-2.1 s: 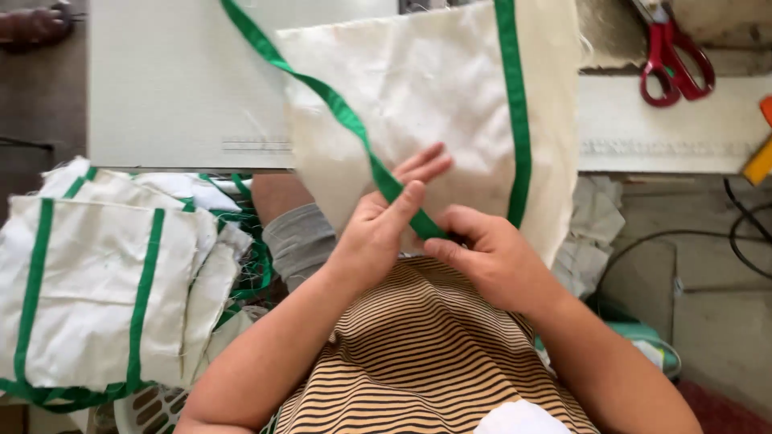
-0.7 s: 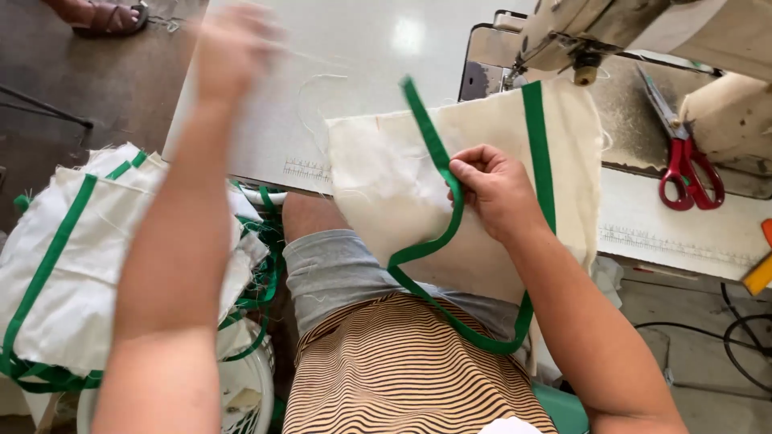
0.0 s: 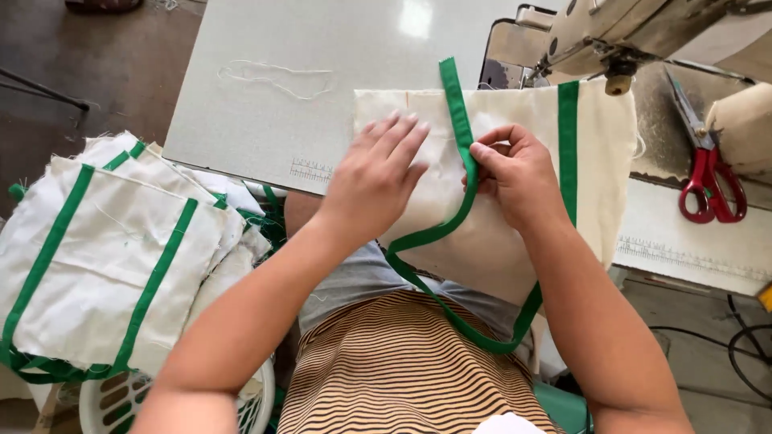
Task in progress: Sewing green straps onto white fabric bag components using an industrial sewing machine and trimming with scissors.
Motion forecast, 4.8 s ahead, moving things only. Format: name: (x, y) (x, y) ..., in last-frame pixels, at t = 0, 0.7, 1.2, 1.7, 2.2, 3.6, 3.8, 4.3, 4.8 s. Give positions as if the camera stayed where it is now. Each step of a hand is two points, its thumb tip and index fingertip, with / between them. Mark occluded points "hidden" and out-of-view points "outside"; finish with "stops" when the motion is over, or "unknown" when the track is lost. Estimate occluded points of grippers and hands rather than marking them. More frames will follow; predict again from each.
white fabric bag panel: (495, 193) (313, 112) (341, 99) (323, 80) (317, 75) (321, 96) (321, 94) (335, 94) (340, 102)
green fabric strap: (422, 287) (408, 211) (417, 233) (434, 273) (419, 261) (421, 191) (425, 195) (438, 218) (441, 243)
left hand: (425, 163)/(424, 125) (300, 33)/outside (367, 17)/outside (353, 2)/outside (383, 36)/outside (378, 33)/(364, 1) (378, 38)/(368, 5) (405, 63)/outside (403, 75)/(394, 21)
right hand: (472, 145)/(482, 146) (338, 98)/(339, 80) (406, 238)/(421, 193) (426, 288)/(436, 286) (417, 125)/(392, 96) (419, 169)/(406, 166) (417, 171)/(406, 170) (426, 180)/(422, 165) (412, 201)/(420, 175)

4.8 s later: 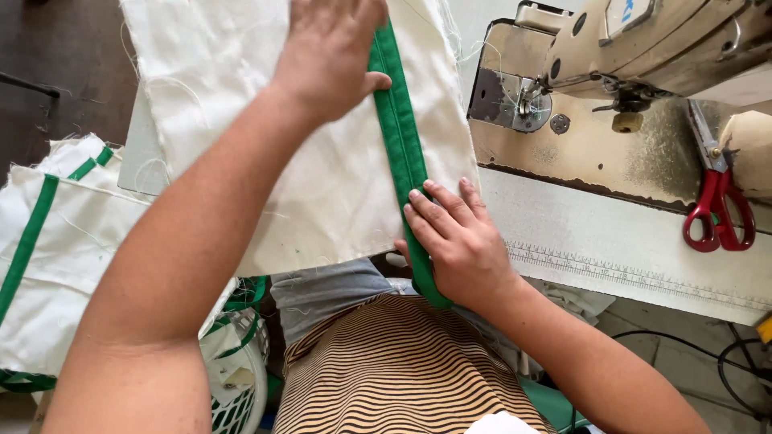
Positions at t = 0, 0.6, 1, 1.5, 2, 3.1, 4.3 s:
white fabric bag panel: (314, 127) (313, 119) (317, 126) (357, 103) (317, 101) (311, 114) (366, 114)
green fabric strap: (426, 283) (426, 290) (426, 302) (415, 269) (420, 281) (418, 277) (451, 279)
orange tailor's chalk: hidden hidden hidden outside outside (400, 173) outside
left hand: (387, 86)/(375, 29) (411, 161)/(390, 122) (415, 182)/(401, 146) (427, 198)/(403, 131) (425, 198)/(408, 126) (421, 203)/(404, 127) (456, 216)/(445, 141)
right hand: (394, 241)/(403, 211) (396, 245)/(406, 209) (409, 262)/(408, 228) outside outside (409, 171)/(405, 170) outside

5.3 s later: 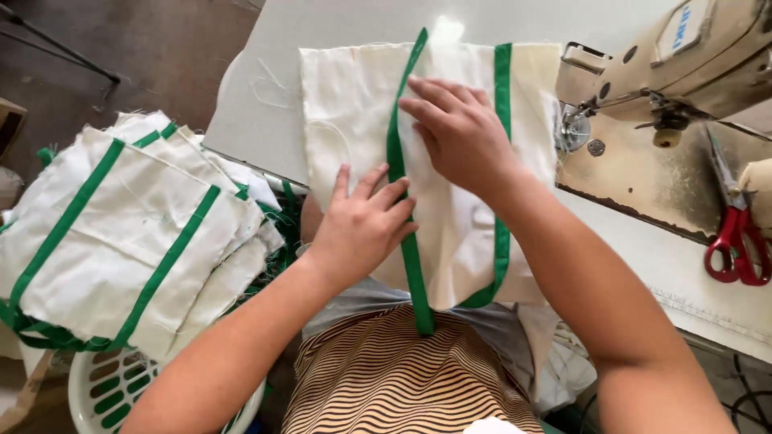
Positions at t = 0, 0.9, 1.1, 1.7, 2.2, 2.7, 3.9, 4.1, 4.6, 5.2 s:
white fabric bag panel: (434, 175) (458, 223) (508, 223) (520, 220) (526, 215) (523, 218) (592, 214) (592, 215) (606, 213) (606, 214)
green fabric strap: (422, 313) (408, 279) (453, 264) (461, 256) (468, 248) (464, 251) (513, 273) (513, 273) (535, 274) (539, 277)
left hand: (419, 226)/(412, 202) (430, 226)/(437, 186) (490, 241)/(503, 197) (493, 237)/(507, 196) (497, 232)/(511, 194) (496, 230)/(507, 193) (528, 198)/(542, 156) (528, 198)/(542, 156) (548, 198)/(562, 155) (553, 191)/(562, 150)
right hand: (415, 127)/(400, 104) (469, 235)/(484, 204) (573, 157)/(613, 136) (593, 177)/(637, 194) (559, 145)/(568, 145) (653, 171)/(687, 154) (520, 221)/(537, 179) (521, 221)/(536, 178) (540, 222)/(555, 174) (545, 213)/(558, 166)

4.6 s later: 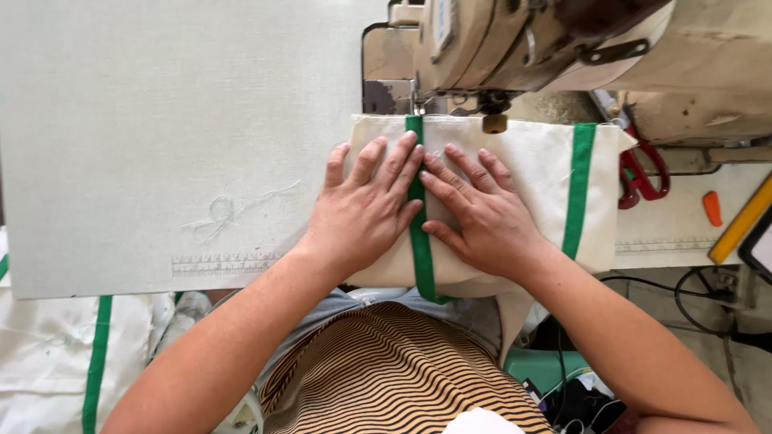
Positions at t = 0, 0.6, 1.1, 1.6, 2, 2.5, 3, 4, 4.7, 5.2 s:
white fabric bag panel: (482, 199) (484, 199) (482, 208) (482, 207) (478, 211) (483, 214) (486, 222) (489, 210) (488, 191) (485, 173)
green fabric strap: (429, 292) (435, 293) (436, 307) (438, 308) (437, 316) (420, 343) (434, 352) (436, 338) (436, 321) (460, 296)
left hand: (420, 203)/(418, 150) (422, 194)/(418, 141) (425, 205)/(419, 148) (426, 197)/(419, 139) (426, 219)/(421, 155) (422, 323)/(429, 327) (413, 277)/(416, 208) (417, 209)/(410, 152) (419, 212)/(412, 145) (419, 162)/(412, 99)
right hand: (423, 227)/(420, 172) (424, 218)/(420, 162) (694, 183)/(733, 160) (687, 182)/(729, 158) (749, 193)/(751, 169) (465, 226)/(486, 181) (416, 284)/(398, 262) (415, 295)/(407, 249) (422, 263)/(418, 209) (425, 213)/(421, 161)

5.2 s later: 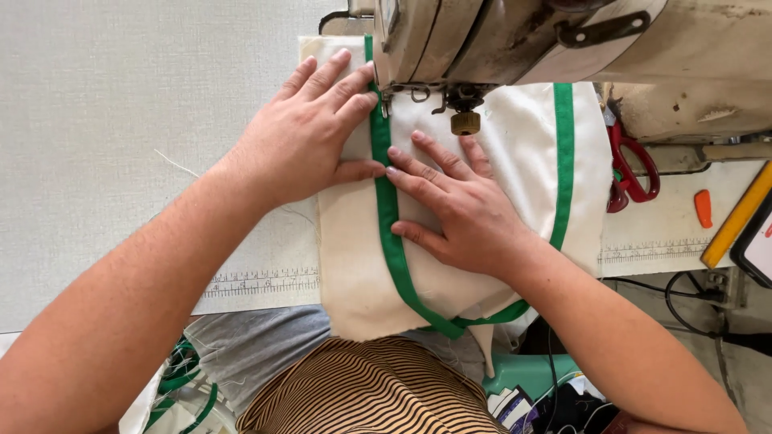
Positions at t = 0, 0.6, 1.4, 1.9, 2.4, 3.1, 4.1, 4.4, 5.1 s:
white fabric bag panel: (458, 181) (459, 203) (457, 209) (460, 206) (465, 191) (461, 184) (455, 135) (459, 152) (457, 147)
green fabric strap: (434, 319) (451, 327) (397, 409) (402, 398) (402, 397) (399, 385) (432, 354) (432, 373) (425, 358)
left hand: (385, 170)/(374, 99) (372, 315)/(375, 291) (391, 291)/(385, 251) (390, 292)/(381, 252) (376, 301)/(379, 245) (389, 254)/(378, 187) (395, 291)/(391, 209) (350, 181)/(346, 150) (392, 240)/(380, 171)
right hand: (394, 227)/(386, 169) (447, 350)/(461, 314) (386, 369)/(378, 371) (423, 290)/(430, 265) (398, 292)/(392, 257) (395, 303)/(392, 256) (397, 230)/(392, 184) (397, 236)/(392, 187) (402, 293)/(390, 259)

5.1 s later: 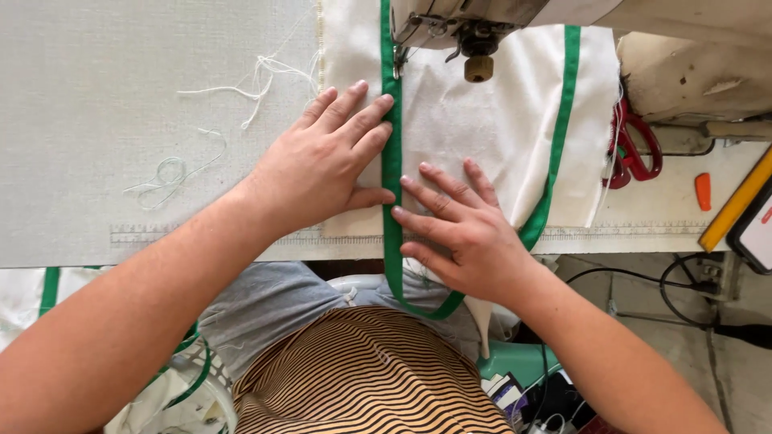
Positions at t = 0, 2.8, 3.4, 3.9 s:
white fabric bag panel: (464, 102) (443, 86) (241, 5) outside
green fabric strap: (422, 311) (479, 258) (426, 67) (420, 80)
left hand: (395, 197)/(386, 126) (389, 85)/outside (338, 115)/(286, 85) (377, 113)/(371, 89)
right hand: (403, 247)/(393, 213) (635, 178)/(650, 151) (474, 116)/(470, 106) (429, 77)/(443, 82)

